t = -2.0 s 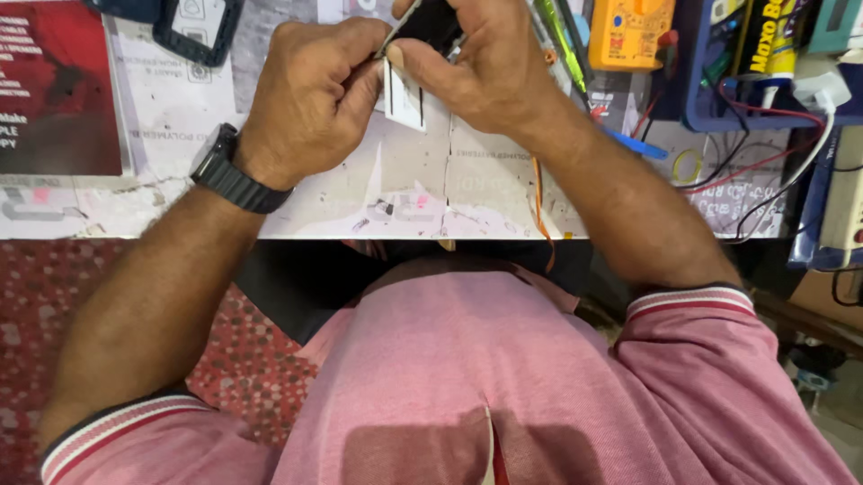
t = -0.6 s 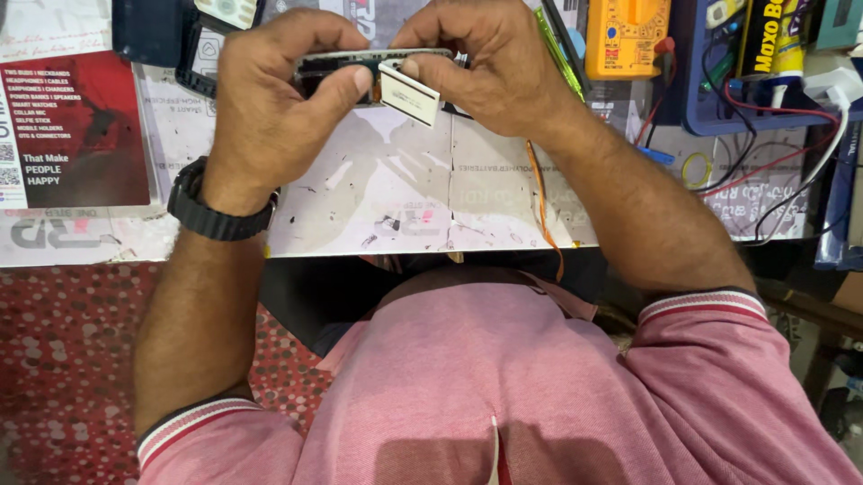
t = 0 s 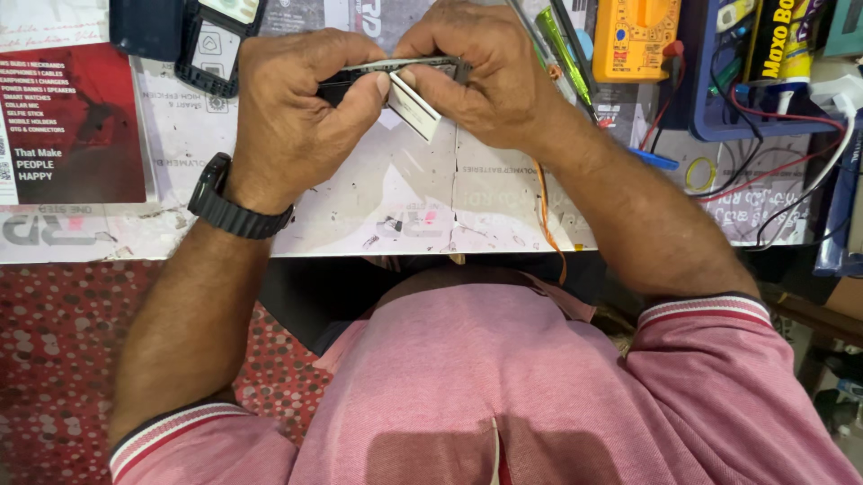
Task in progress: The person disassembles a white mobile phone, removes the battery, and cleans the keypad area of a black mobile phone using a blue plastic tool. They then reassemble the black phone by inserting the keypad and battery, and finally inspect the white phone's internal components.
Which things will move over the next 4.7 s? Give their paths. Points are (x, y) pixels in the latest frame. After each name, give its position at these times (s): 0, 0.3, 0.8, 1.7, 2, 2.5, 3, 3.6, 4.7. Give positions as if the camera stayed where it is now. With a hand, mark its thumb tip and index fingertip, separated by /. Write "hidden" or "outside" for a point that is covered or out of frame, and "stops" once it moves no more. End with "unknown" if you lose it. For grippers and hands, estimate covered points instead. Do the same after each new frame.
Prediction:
white phone body with screen: (388, 73) (391, 73) (388, 62) (370, 42) (371, 65) (365, 44) (365, 31) (367, 53) (371, 26)
left hand: (378, 75)/(383, 64) (384, 71)/(380, 65) (367, 64)/(370, 30) (329, 23)/(341, 16) (360, 31)/(345, 39) (340, 21)/(354, 17) (354, 29)/outside (364, 25)/(338, 27) (336, 14)/(355, 4)
right hand: (411, 75)/(408, 67) (405, 75)/(408, 68) (418, 49)/(414, 51) (418, 50)/(398, 39) (405, 74)/(389, 63) (407, 43)/(388, 43) (401, 67)/(392, 40) (394, 91)/(395, 65) (406, 56)/(400, 49)

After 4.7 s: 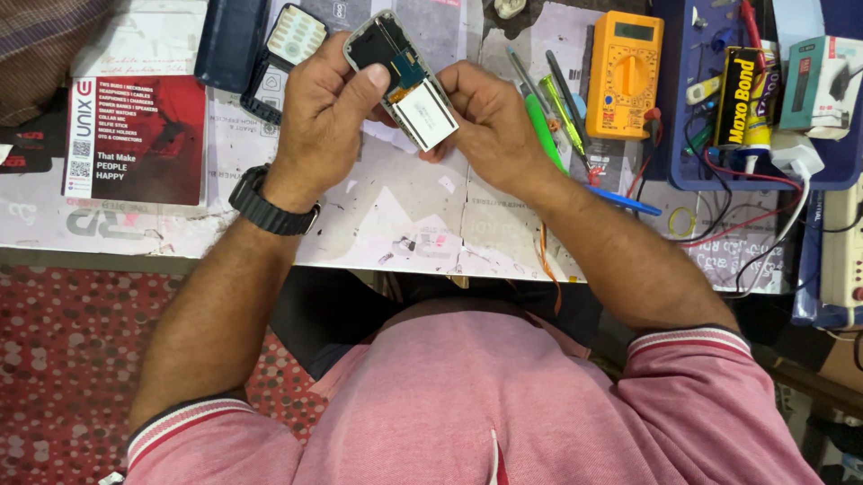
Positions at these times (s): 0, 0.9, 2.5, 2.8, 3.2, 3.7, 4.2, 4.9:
white phone body with screen: (402, 81) (406, 97) (450, 177) stops
black phone front housing: (274, 70) (274, 70) (274, 70) (329, 89) (404, 114) (430, 67) (428, 52) (439, 63)
rubber keypad, black with white back: (295, 34) (295, 34) hidden hidden hidden (438, 74) (428, 77) (447, 99)
left hand: (380, 70)/(393, 63) (400, 98)/(399, 70) (404, 91)/(369, 70) unknown
right hand: (428, 105)/(423, 100) (424, 109)/(427, 111) (468, 108)/(479, 89) (454, 105)/(492, 110) unknown

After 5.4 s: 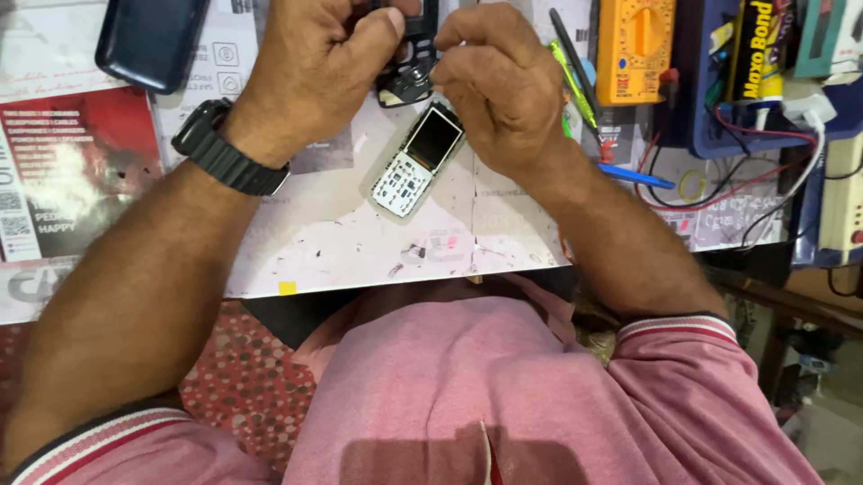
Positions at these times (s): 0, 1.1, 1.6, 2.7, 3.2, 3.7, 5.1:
black phone front housing: (407, 38) (406, 51) (398, 64) (356, 26) (325, 19) (329, 18) outside
rubber keypad, black with white back: (411, 75) (406, 77) (395, 83) (431, 63) (370, 78) stops
blue plastic brush: (626, 174) (626, 174) (626, 174) (626, 174) (626, 174) (626, 174) outside
left hand: (386, 9)/(400, 31) (379, 13)/(379, 45) (377, 10)/(376, 43) outside/(351, 14) outside outside/(350, 9) outside
right hand: (439, 70)/(443, 71) (432, 62)/(420, 59) (416, 77)/(416, 54) (464, 67)/(453, 45) unknown

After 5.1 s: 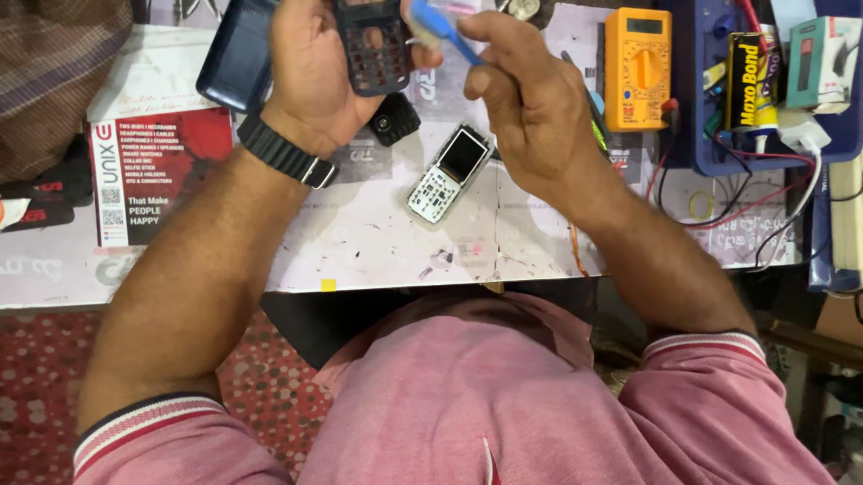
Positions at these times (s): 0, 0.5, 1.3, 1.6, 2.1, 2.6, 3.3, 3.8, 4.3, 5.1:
black phone front housing: (371, 32) (370, 45) (381, 42) (388, 35) (403, 24) (388, 28) (372, 14) (378, 8) (381, 6) (425, 66)
blue plastic brush: (456, 38) (389, 36) (393, 42) (425, 29) (416, 45) (406, 50) (412, 40) (422, 29) (413, 74) (477, 17)
left hand: outside/(388, 4) outside outside/(412, 15) unknown
right hand: (485, 71)/(476, 28) (440, 80)/(410, 46) (448, 67)/(424, 40) (462, 81)/(442, 46) (455, 93)/(441, 58) (444, 106)/(426, 74) (449, 78)/(430, 47) (457, 66)/(443, 37) (458, 98)/(440, 71) (516, 53)/(496, 28)

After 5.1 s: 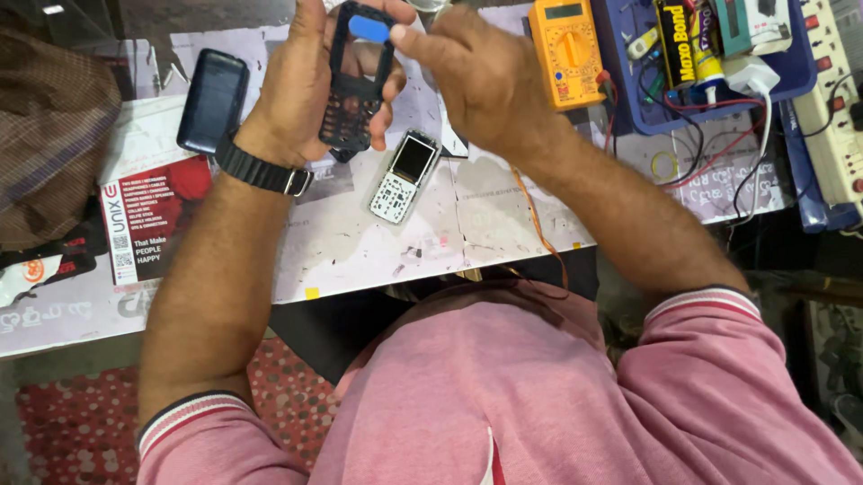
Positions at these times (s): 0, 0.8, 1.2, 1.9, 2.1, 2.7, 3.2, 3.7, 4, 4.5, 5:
black phone front housing: (356, 81) (358, 80) (358, 81) (359, 79) (356, 78) (352, 87) (351, 99) (346, 88) (343, 89) (341, 88) (337, 93)
blue plastic brush: (372, 30) (366, 15) (368, 5) (381, 23) (377, 15) (403, 41) (369, 36) (364, 34) (370, 35) (363, 39) (359, 42)
left hand: outside/(402, 26) outside/(394, 28) outside/(393, 35) outside/(397, 32) outside/(385, 29) (333, 5)/(391, 41) (336, 11)/(396, 45) outside/(382, 40) outside/(378, 41) (324, 1)/(387, 47) (320, 5)/(385, 48)
right hand: (430, 58)/(401, 39) (424, 41)/(398, 21) (427, 37)/(400, 9) (436, 47)/(408, 24) (433, 42)/(402, 14) (442, 57)/(419, 35) (416, 60)/(389, 40) (415, 49)/(387, 32) (420, 56)/(392, 38) (413, 62)/(385, 40) (419, 60)/(384, 39)

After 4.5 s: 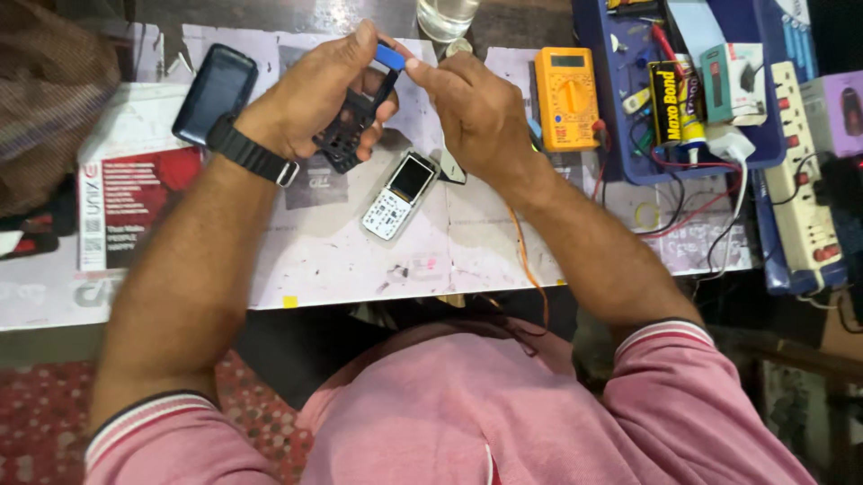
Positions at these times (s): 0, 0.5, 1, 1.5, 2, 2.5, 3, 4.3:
blue plastic brush: (391, 58) (385, 59) (385, 61) (370, 97) (423, 63) (409, 60) (385, 93) (380, 79)
left hand: (360, 18)/(408, 68) (355, 21)/(405, 68) (337, 15)/(409, 65) (349, 11)/(413, 74) (337, 8)/(405, 65) (332, 4)/(400, 63) (332, 13)/(389, 64) (334, 6)/(399, 56)
right hand: (434, 85)/(413, 61) (437, 83)/(410, 60) (429, 83)/(411, 61) (421, 103)/(395, 88) (467, 87)/(447, 69) (446, 82)/(429, 64) (430, 105)/(412, 90) (428, 98)/(407, 79)

